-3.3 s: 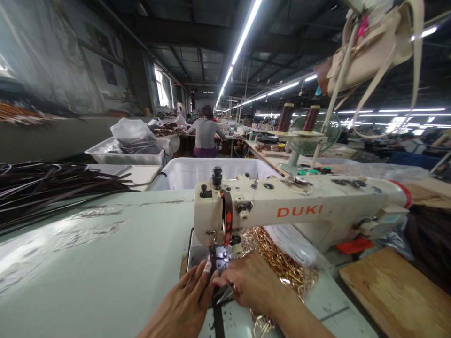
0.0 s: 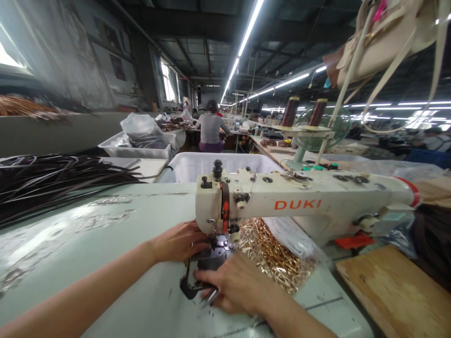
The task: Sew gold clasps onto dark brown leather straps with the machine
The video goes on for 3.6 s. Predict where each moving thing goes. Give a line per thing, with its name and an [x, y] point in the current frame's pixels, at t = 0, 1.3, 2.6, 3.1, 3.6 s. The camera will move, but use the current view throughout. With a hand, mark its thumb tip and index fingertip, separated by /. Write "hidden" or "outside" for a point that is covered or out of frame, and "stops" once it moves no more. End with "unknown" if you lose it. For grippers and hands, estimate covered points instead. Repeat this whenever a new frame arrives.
dark brown leather strap with gold clasp: hidden [193, 228] [214, 263] [214, 267] [215, 286]
small metal thread snips: [211, 297] [220, 276] [223, 269] [235, 288] [254, 317]
right hand: [208, 299]/[204, 283] [219, 266]/[225, 270] [221, 261]/[227, 266] [222, 262]/[225, 267] [249, 300]/[243, 310]

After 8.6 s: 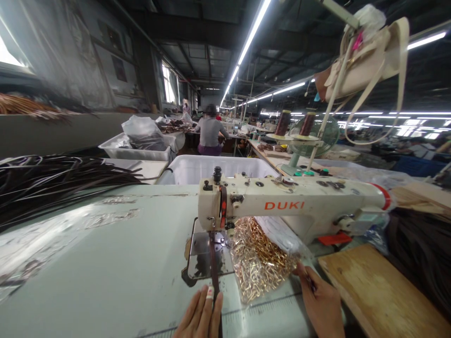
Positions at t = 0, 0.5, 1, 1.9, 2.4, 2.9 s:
dark brown leather strap with gold clasp: hidden hidden [214, 269] [213, 261] [212, 242] [212, 239]

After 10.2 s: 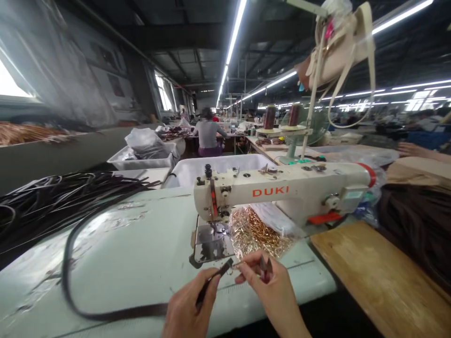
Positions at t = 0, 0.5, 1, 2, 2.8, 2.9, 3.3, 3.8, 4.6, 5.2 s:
dark brown leather strap: [88, 315] outside [68, 314] [58, 322] [64, 317] [68, 309] [76, 304] [104, 265] [130, 241] [156, 214]
gold metal clasp: [235, 267] [227, 269] [226, 271] [207, 282] [218, 293] [219, 292] [221, 290] [218, 270] [214, 250] [214, 249]
small metal thread snips: [265, 268] [250, 286] [247, 299] [223, 312] [234, 301] [235, 300] [238, 299] hidden hidden hidden
left hand: [218, 281]/[220, 276] [200, 288]/[208, 264] [201, 287]/[206, 286] [201, 289]/[204, 298] [203, 300]/[210, 309] [204, 300]/[209, 309] [208, 294]/[211, 296] [209, 241]/[212, 242] [206, 242]/[211, 243] [207, 238]/[215, 233]
right hand: [241, 264]/[244, 267] [236, 270]/[235, 273] [232, 277]/[229, 279] [220, 303]/[209, 295] [213, 302]/[207, 297] [216, 299]/[211, 299] [217, 297]/[219, 302] [217, 244]/[218, 241] [216, 244]/[216, 245] [224, 240]/[220, 241]

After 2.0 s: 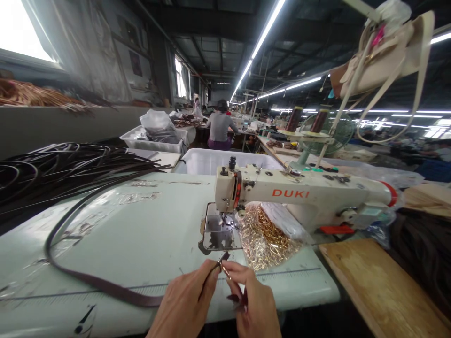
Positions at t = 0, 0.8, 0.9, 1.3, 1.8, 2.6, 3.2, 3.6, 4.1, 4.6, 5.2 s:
dark brown leather strap: [88, 279] [97, 275] [100, 268] [106, 265] [124, 235] [148, 217] [172, 196] [168, 198] [167, 197] [164, 199] [170, 197]
gold metal clasp: [224, 269] [234, 281] [235, 281] [236, 279] [230, 260] [224, 240] [223, 239] [223, 238] [222, 237] [222, 236] [222, 229]
small metal thread snips: [240, 300] [249, 292] [250, 290] [253, 290] hidden hidden hidden hidden hidden hidden hidden
left hand: [215, 274]/[216, 284] [219, 285]/[223, 295] [220, 285]/[223, 294] [223, 280]/[225, 283] [220, 231]/[221, 232] [218, 231]/[221, 233] [218, 227]/[226, 225] [216, 225]/[225, 223] [217, 224]/[226, 223] [219, 224]/[225, 225] [217, 221]/[228, 222]
right hand: [235, 290]/[226, 281] [228, 289]/[223, 283] [232, 286]/[226, 285] [233, 284]/[233, 290] [228, 235]/[227, 233] [226, 235]/[225, 236] [233, 232]/[229, 233] [232, 233]/[229, 234] [233, 233]/[228, 233] [234, 232]/[226, 231] [238, 227]/[232, 227]

